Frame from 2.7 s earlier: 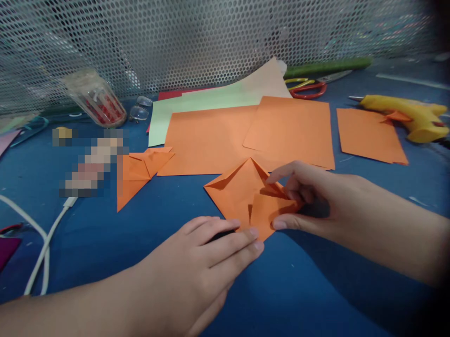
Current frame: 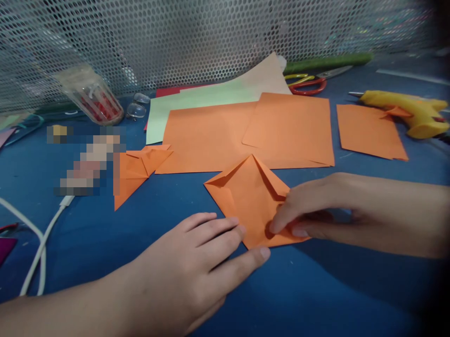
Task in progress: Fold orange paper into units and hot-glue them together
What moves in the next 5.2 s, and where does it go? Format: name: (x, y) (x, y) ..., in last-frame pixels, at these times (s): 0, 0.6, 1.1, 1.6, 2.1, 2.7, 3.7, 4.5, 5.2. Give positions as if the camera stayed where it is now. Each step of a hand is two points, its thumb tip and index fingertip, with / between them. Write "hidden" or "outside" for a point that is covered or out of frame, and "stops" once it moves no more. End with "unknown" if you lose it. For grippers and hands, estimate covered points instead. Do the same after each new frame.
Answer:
left hand: (231, 271)/(261, 252) (231, 273)/(254, 255) (231, 276)/(251, 255) (236, 272)/(254, 258) (235, 268)/(257, 254) (270, 323)/(264, 250) (264, 314)/(263, 246) (266, 314)/(257, 254) (261, 307)/(258, 251)

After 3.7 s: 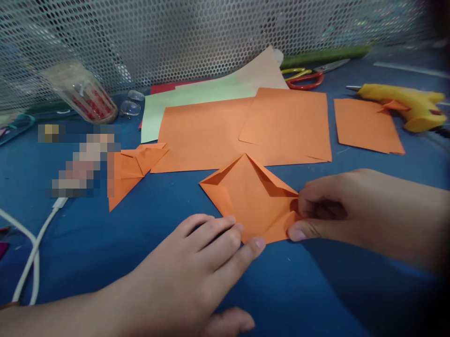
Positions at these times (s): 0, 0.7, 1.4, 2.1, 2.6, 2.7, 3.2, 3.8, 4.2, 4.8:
folded orange paper unit: (250, 199) (249, 200) (246, 196) (245, 197) (247, 199) (247, 199) (245, 210) (236, 195) (237, 194) (232, 196)
left hand: (261, 313)/(260, 244) (263, 312)/(255, 252) (257, 307)/(255, 249) (254, 306)/(258, 256) (218, 228)/(223, 192) (219, 231)/(226, 198) (224, 232)/(221, 212) (203, 204)/(219, 203) (186, 197)/(213, 185) (188, 198)/(211, 193)
right hand: (274, 221)/(314, 229) (293, 235)/(273, 246) (269, 212)/(267, 217) (270, 214)/(281, 221) (257, 199)/(270, 195) (266, 193)/(274, 197) (279, 226)/(271, 220) (274, 199)/(266, 209) (281, 199)/(250, 189) (290, 207)/(246, 185)

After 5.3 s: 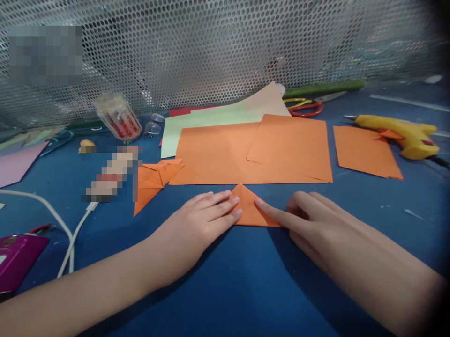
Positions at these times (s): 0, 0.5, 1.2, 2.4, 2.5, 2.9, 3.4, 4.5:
folded orange paper unit: (247, 209) (242, 207) (240, 208) (237, 218) (238, 220) stops
left hand: (209, 218)/(242, 215) outside/(249, 214) outside/(246, 215) (212, 217)/(222, 205) (213, 217)/(226, 207) (213, 212)/(223, 221) (213, 216)/(220, 225) (226, 220)/(224, 232)
right hand: (295, 217)/(254, 202) (285, 223)/(234, 210) (281, 226)/(233, 206) (249, 214)/(254, 219) (249, 214)/(255, 219) (257, 207)/(248, 217) (263, 224)/(242, 232) (269, 227)/(250, 236)

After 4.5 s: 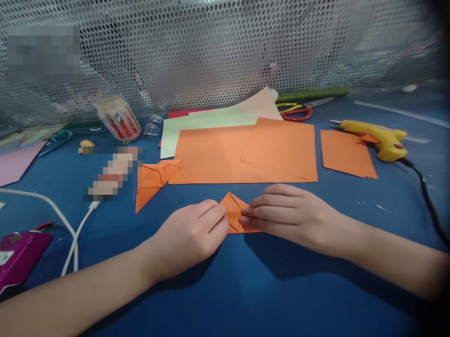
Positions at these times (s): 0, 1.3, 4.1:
yellow hot glue gun: (378, 137) (378, 137) (304, 164)
left hand: (222, 215)/(220, 227) (202, 211)/(210, 217) (211, 222)/(225, 208)
right hand: (260, 220)/(243, 229) (260, 223)/(243, 228) (279, 187)/(296, 182)

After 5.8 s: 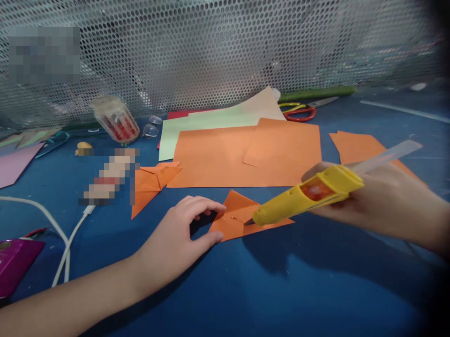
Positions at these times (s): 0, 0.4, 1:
yellow hot glue gun: (313, 193) (318, 182) (292, 195)
right hand: (305, 201)/(318, 197) (315, 192)/(328, 188) (290, 199)/(308, 203)

